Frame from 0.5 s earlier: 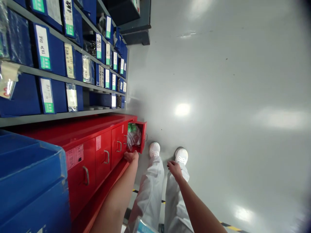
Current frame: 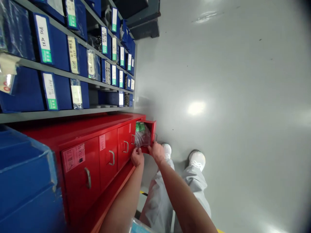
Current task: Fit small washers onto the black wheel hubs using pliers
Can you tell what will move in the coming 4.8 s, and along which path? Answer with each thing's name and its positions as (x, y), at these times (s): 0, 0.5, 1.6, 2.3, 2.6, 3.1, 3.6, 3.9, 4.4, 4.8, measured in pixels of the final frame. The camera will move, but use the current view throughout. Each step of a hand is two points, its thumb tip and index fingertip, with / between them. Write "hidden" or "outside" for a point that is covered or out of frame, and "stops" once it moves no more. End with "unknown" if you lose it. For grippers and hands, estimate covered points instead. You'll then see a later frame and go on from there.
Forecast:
left hand: (140, 148)/(139, 149) (152, 150)/(153, 154) (149, 155)/(150, 158) (144, 146)/(148, 144) (145, 145)/(147, 138) (145, 147)/(147, 141) (147, 143)/(144, 142) (141, 139)/(138, 140) stops
right hand: (147, 145)/(152, 146) (153, 146)/(157, 147) (148, 147)/(150, 151) (147, 144)/(148, 148) (150, 146)/(152, 148) (159, 148)/(157, 149) (148, 143)/(145, 142) (158, 141)/(158, 140) (161, 146)/(162, 146) (166, 150)/(166, 149)

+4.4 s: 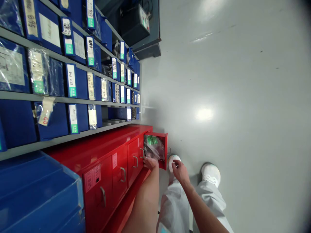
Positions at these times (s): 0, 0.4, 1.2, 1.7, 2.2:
right hand: (171, 162)/(172, 161) (176, 166)/(176, 165) (178, 168)/(179, 167) (181, 173)/(183, 173) (176, 171)/(177, 172)

